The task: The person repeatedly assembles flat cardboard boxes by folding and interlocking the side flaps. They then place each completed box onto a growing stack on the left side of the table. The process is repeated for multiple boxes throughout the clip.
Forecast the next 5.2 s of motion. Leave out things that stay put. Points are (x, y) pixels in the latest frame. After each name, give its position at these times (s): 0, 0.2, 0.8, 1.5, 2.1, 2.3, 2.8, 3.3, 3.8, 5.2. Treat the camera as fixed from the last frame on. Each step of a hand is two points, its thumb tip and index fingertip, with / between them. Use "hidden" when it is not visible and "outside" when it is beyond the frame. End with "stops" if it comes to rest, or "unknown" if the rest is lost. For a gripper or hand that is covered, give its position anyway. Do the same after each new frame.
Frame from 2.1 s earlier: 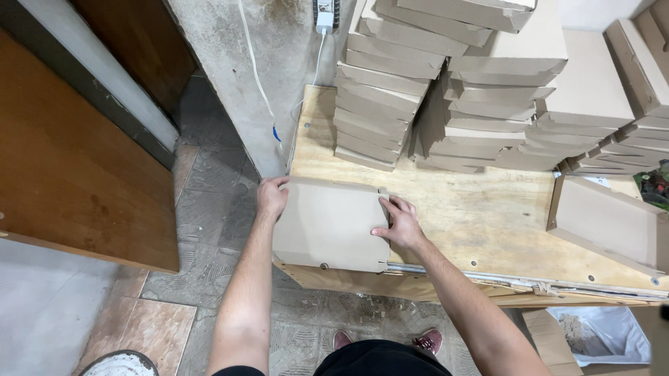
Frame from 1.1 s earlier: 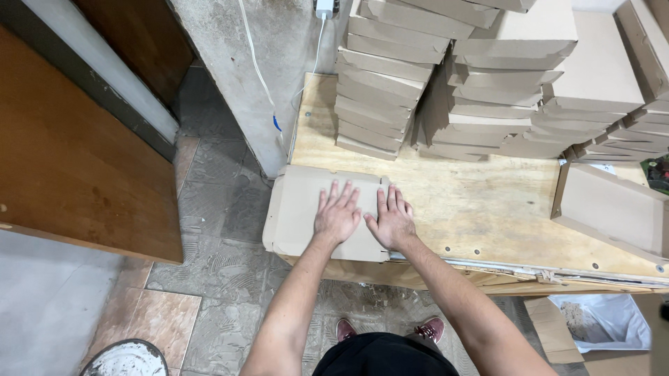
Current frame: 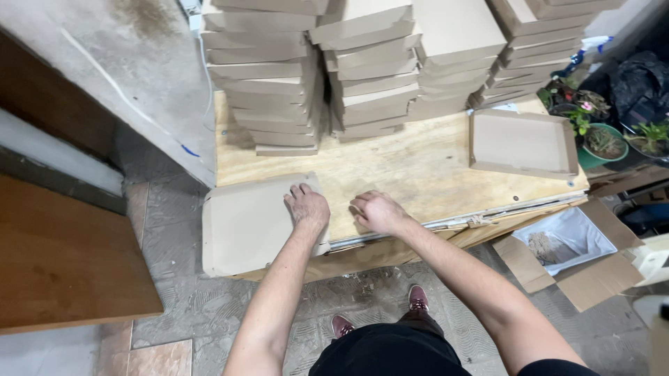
shallow cardboard tray: (522, 143) (522, 143) (524, 143) (512, 152) (453, 182) (439, 191) (436, 209) (436, 206) (433, 208) (428, 205)
left hand: (317, 206)/(309, 197) (379, 208)/(374, 195) (416, 199)/(414, 192) (410, 194)/(412, 191) (402, 182)/(386, 174) (394, 191)/(379, 171) (391, 200)/(390, 177) (382, 184)/(383, 177) (381, 181)/(380, 182) (391, 182)/(376, 174)
right hand: (355, 219)/(352, 207) (400, 198)/(397, 189) (492, 176)/(491, 164) (483, 179)/(477, 174) (430, 216)/(427, 215) (419, 227)/(414, 225) (408, 193)/(402, 174) (402, 195)/(394, 180) (402, 197)/(394, 185) (449, 165)/(445, 153)

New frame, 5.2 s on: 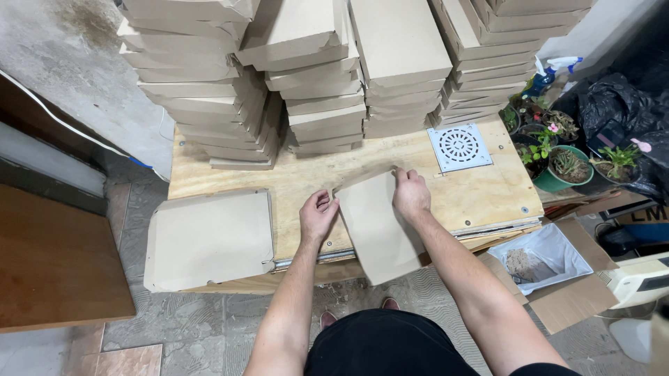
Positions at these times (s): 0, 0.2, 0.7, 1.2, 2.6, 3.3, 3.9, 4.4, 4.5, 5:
shallow cardboard tray: (380, 225) (369, 228) (372, 237) (373, 243) (368, 237) (375, 231) (378, 240) stops
left hand: (339, 201)/(327, 191) (338, 207)/(331, 190) (345, 208)/(335, 198) (332, 196)/(332, 189) (320, 193)/(323, 194) (325, 211)/(325, 195) (326, 208)/(325, 195) (328, 208)/(326, 203) (328, 207)/(326, 203) (317, 193)/(319, 197)
right hand: (399, 185)/(398, 172) (394, 199)/(396, 187) (356, 213)/(357, 184) (348, 219)/(345, 197) (382, 188)/(385, 186) (408, 191)/(410, 181) (347, 213)/(341, 203) (345, 213)/(337, 206) (345, 213)/(337, 204) (349, 209)/(344, 203)

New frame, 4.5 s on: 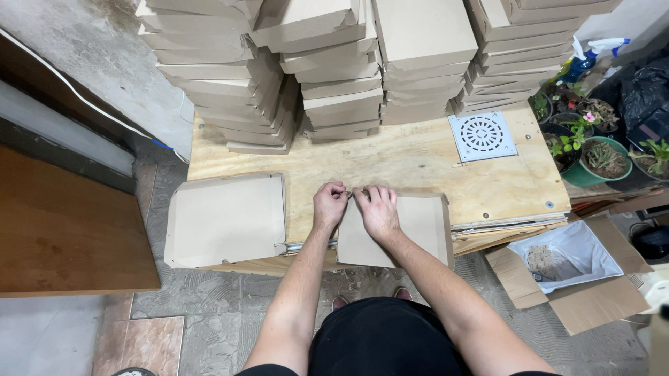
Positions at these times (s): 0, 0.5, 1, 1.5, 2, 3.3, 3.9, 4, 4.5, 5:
shallow cardboard tray: (395, 229) (393, 232) (390, 221) (386, 229) (389, 234) (385, 237) (395, 194) (392, 192) (381, 157) (373, 193)
left hand: (345, 193)/(343, 189) (335, 179)/(336, 183) (346, 184)/(342, 184) (345, 188)/(344, 183) (345, 187)/(346, 187) (343, 187)/(341, 185) (344, 191)/(341, 188) (334, 182)/(334, 187) (291, 154)/(314, 156) (328, 213)/(325, 193)
right hand: (362, 200)/(354, 191) (366, 197)/(362, 191) (414, 183)/(416, 166) (397, 195)/(396, 170) (363, 209)/(355, 187) (365, 197)/(360, 184) (445, 151)/(445, 144) (448, 151)/(447, 144) (464, 145)/(453, 142) (421, 203)/(421, 182)

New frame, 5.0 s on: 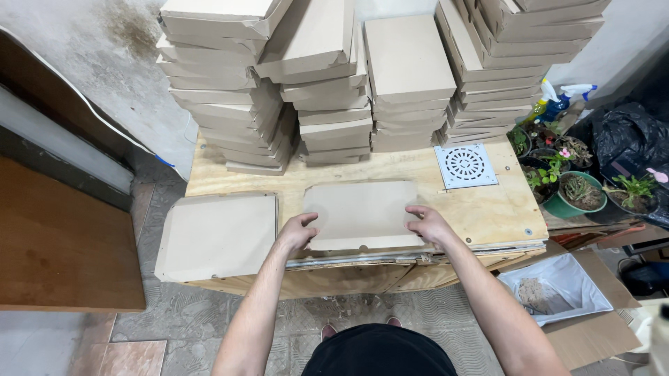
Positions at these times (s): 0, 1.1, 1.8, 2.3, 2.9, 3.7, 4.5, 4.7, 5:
shallow cardboard tray: (362, 215) (339, 215) (233, 228) (232, 235) (223, 236) (228, 235) (220, 234) stops
left hand: (318, 232)/(316, 214) (293, 227)/(287, 204) (182, 240)/(176, 217) (186, 243)/(179, 227) (194, 232)/(169, 219) (184, 199)/(172, 197) (211, 221)/(203, 205) (210, 220)/(203, 205) (207, 212)/(188, 204)
right hand: (406, 226)/(407, 206) (386, 223)/(384, 198) (266, 244)/(273, 212) (265, 247)/(273, 219) (254, 250)/(262, 224) (220, 249)/(230, 222) (222, 243)/(236, 214) (221, 237)/(236, 207) (225, 227)/(241, 205)

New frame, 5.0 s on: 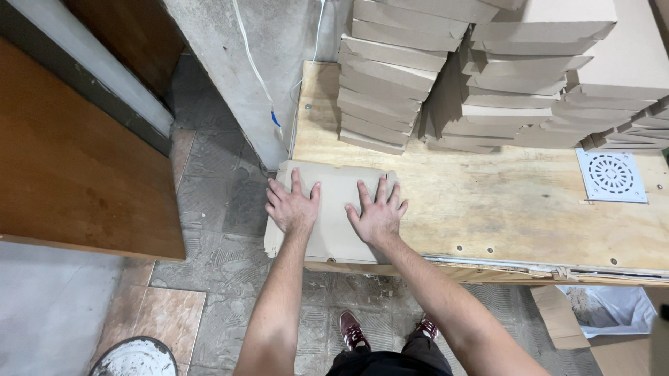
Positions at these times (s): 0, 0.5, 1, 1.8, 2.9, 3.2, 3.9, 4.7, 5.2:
cardboard box lid: (625, 47) (625, 47) (625, 47) (625, 47) (612, 86) (595, 118) (539, 209) (532, 221) (553, 209)
left hand: (319, 185)/(295, 172) (320, 188)/(302, 175) (370, 205)/(347, 185) (562, 172)/(557, 169) (593, 114)/(557, 111) (578, 160)/(546, 144) (508, 225)/(489, 211) (511, 232)/(493, 218) (534, 200)/(527, 195)
right hand: (347, 207)/(361, 183) (347, 211)/(360, 189) (388, 217)/(388, 212) (582, 166)/(574, 159) (666, 119)/(652, 128) (632, 155)/(628, 142) (585, 226)/(584, 220) (571, 234)/(566, 222) (605, 227)/(594, 224)

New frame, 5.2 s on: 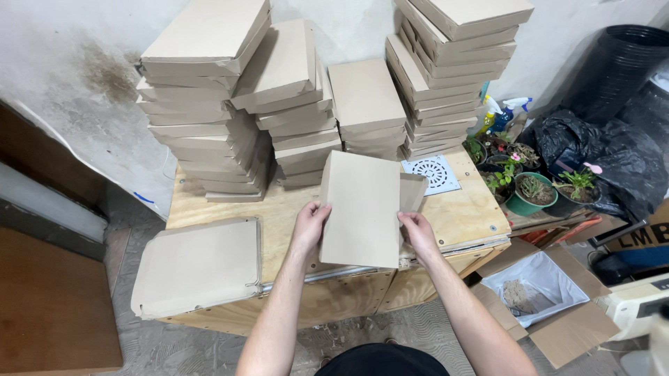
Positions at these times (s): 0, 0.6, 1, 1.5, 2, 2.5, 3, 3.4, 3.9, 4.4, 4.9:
cardboard box lid: (361, 210) (336, 192) (330, 218) (332, 230) (334, 275) (339, 280) (336, 282) (338, 282) (340, 281) (336, 280) (340, 265)
cardboard box base: (412, 192) (435, 199) (441, 200) stops
left hand: (330, 206)/(330, 204) (341, 211)/(343, 205) (339, 240)/(339, 241) (346, 258)/(348, 254) (312, 241)/(307, 233) (313, 244)/(310, 228) (309, 240)/(310, 229) (310, 238)/(312, 232) (312, 236)/(310, 233) (301, 237)/(298, 238) (287, 229)/(291, 226)
right hand: (397, 213)/(401, 214) (424, 213)/(444, 214) (393, 229)/(395, 223) (378, 217)/(383, 213) (364, 231)/(358, 227) (326, 240)/(322, 227) (319, 244)/(325, 226) (319, 247)/(316, 231) (321, 248)/(318, 235) (323, 244)/(317, 229) (363, 220)/(361, 213)

